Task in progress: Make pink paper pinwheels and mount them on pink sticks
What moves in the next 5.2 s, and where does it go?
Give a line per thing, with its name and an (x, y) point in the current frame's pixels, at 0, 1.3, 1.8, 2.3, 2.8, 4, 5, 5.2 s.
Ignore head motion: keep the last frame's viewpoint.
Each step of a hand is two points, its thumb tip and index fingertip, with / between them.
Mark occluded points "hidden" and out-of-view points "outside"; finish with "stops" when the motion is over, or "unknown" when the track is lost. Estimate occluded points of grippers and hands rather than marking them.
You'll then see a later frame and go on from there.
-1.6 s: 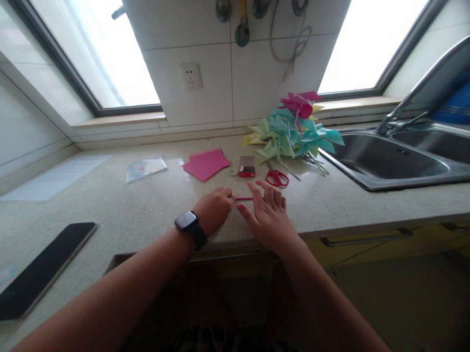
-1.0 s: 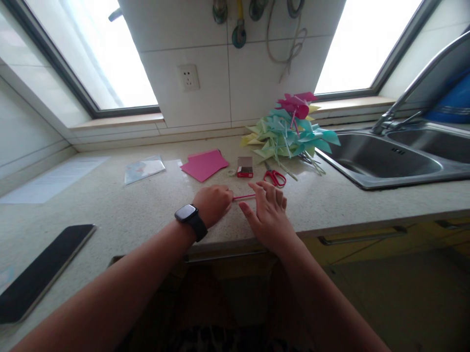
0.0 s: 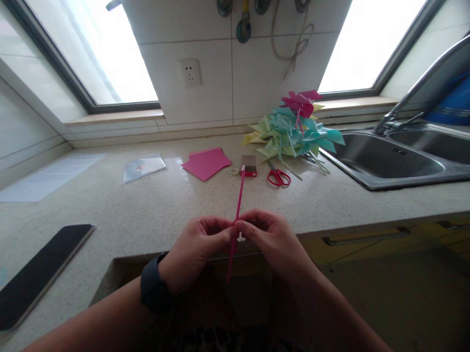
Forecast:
rolled pink paper stick: (236, 226) (209, 198) (208, 194) (214, 202) (215, 202) (210, 197) (210, 198) (213, 201)
small roll of clear tape: (235, 172) hidden (211, 187) (220, 194) (221, 193) (219, 186) (220, 198) (221, 199)
left hand: (241, 228)/(241, 232) (214, 197)/(213, 201) (211, 195)/(210, 197) (216, 205)/(214, 208) (218, 205)/(217, 209) (215, 200)/(216, 203) (214, 201)/(218, 201) (217, 207)/(217, 207)
right hand: (234, 225)/(234, 226) (229, 173)/(231, 173) (218, 196)/(216, 193) (223, 204)/(224, 195) (223, 199)/(231, 193) (225, 194)/(227, 189) (232, 205)/(229, 208) (231, 204)/(231, 209)

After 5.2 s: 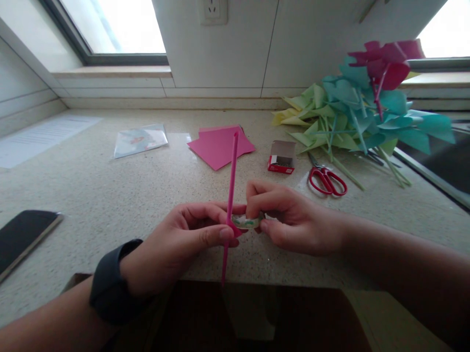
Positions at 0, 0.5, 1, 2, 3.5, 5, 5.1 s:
small roll of clear tape: (247, 222) (249, 228) (249, 217) (244, 199) stops
left hand: (235, 232)/(235, 231) (232, 226)/(235, 225) (233, 230)/(235, 232) (234, 217)/(234, 221) (241, 221)/(237, 218) (235, 213)/(227, 216) (236, 213)/(232, 215)
right hand: (259, 227)/(259, 236) (266, 228)/(257, 244) (255, 232)/(259, 236) (236, 215)/(243, 216) (236, 221)/(247, 221) (247, 209)/(256, 211) (246, 209)/(255, 211)

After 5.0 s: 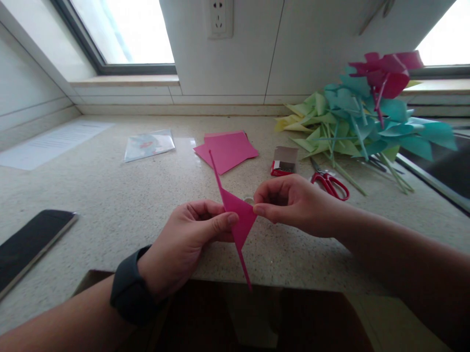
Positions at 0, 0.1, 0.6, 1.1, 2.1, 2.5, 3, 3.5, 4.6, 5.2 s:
rolled pink paper stick: (234, 215) (235, 216) (235, 217) (234, 216) (242, 221) (240, 219) (241, 218) (235, 217) stops
left hand: (240, 216)/(232, 219) (240, 215)/(237, 217) (239, 214)/(243, 206) (242, 217)/(243, 203) (249, 223)/(246, 220) (247, 220)/(248, 219) (249, 224)/(251, 223) (243, 217)/(246, 220) (241, 218)/(243, 221) (239, 219)/(247, 213)
right hand: (251, 212)/(259, 214) (250, 212)/(259, 215) (248, 210)/(255, 214) (241, 211)/(245, 210) (233, 213)/(242, 216) (234, 214)/(238, 214) (235, 214)/(242, 216) (245, 195)/(246, 199) (253, 213)/(251, 206) (254, 204)/(253, 206)

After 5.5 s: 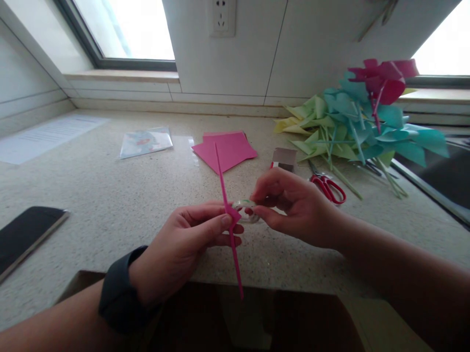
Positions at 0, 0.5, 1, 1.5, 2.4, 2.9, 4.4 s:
small roll of clear tape: (247, 211) (250, 220) (249, 212) (246, 214) (251, 219) (254, 218) (250, 223)
left hand: (236, 218)/(245, 216) (243, 228)/(249, 232) (242, 225)/(250, 229) (240, 225)/(247, 227) (241, 228)/(249, 232) (240, 230)/(246, 229) (231, 221)/(235, 214)
right hand: (253, 212)/(258, 198) (253, 222)/(261, 220) (251, 212)/(261, 211) (249, 220)/(255, 218) (267, 224)/(264, 233) (268, 223)/(266, 232) (261, 227)/(250, 225)

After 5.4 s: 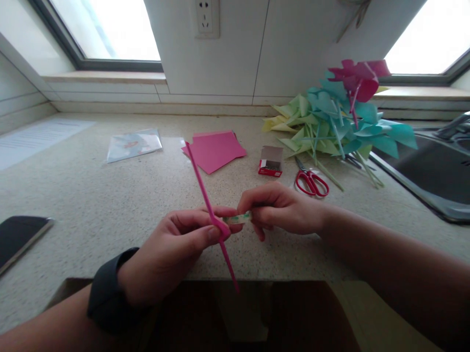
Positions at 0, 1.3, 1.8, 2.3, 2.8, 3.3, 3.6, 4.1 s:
rolled pink paper stick: (217, 222) (214, 217) (217, 220) (218, 222) (216, 217) (209, 213) (207, 211) (220, 224)
small roll of clear tape: (237, 219) (236, 215) (238, 220) (239, 217) (235, 217) (233, 212) (231, 206) (242, 212)
left hand: (225, 228)/(227, 228) (223, 219)/(230, 212) (226, 226)/(231, 222) (226, 227)/(230, 228) (225, 220)/(230, 213) (214, 210)/(221, 204) (214, 209)/(218, 200) (231, 229)/(238, 228)
right hand: (254, 222)/(241, 223) (247, 214)/(239, 221) (249, 224)/(246, 228) (244, 231)/(249, 229) (241, 223)/(238, 227) (244, 222)/(240, 214) (242, 216)/(247, 204) (241, 215)/(257, 212)

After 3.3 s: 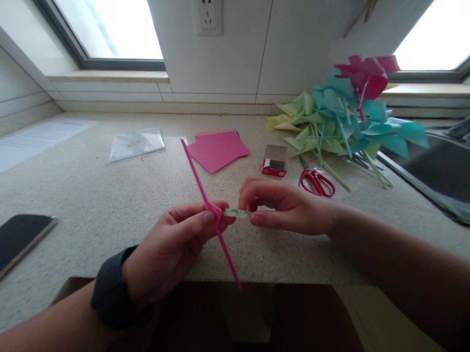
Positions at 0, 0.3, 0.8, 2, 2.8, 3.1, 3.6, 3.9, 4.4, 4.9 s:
rolled pink paper stick: (213, 213) (211, 211) (225, 225) (232, 236) (229, 228) (224, 222) (225, 221) (225, 222) (224, 221) (221, 216)
small roll of clear tape: (237, 213) (235, 206) (247, 213) (247, 224) (244, 220) (240, 211) (239, 212) (242, 211) (243, 219) (238, 221)
left hand: (218, 211)/(225, 204) (217, 209)/(222, 201) (236, 230)/(243, 230) (239, 242)/(247, 245) (237, 231)/(245, 237) (232, 221)/(241, 219) (231, 222)/(240, 220) (232, 224)/(239, 224) (232, 226)/(238, 223) (225, 220)/(232, 214)
right hand: (248, 223)/(244, 214) (247, 217)/(252, 205) (246, 216)/(262, 213) (243, 224)/(248, 211) (240, 228)/(250, 219) (243, 216)/(234, 211) (244, 217)/(252, 215) (242, 215)/(253, 210) (247, 226)/(245, 216) (241, 223)/(243, 232)

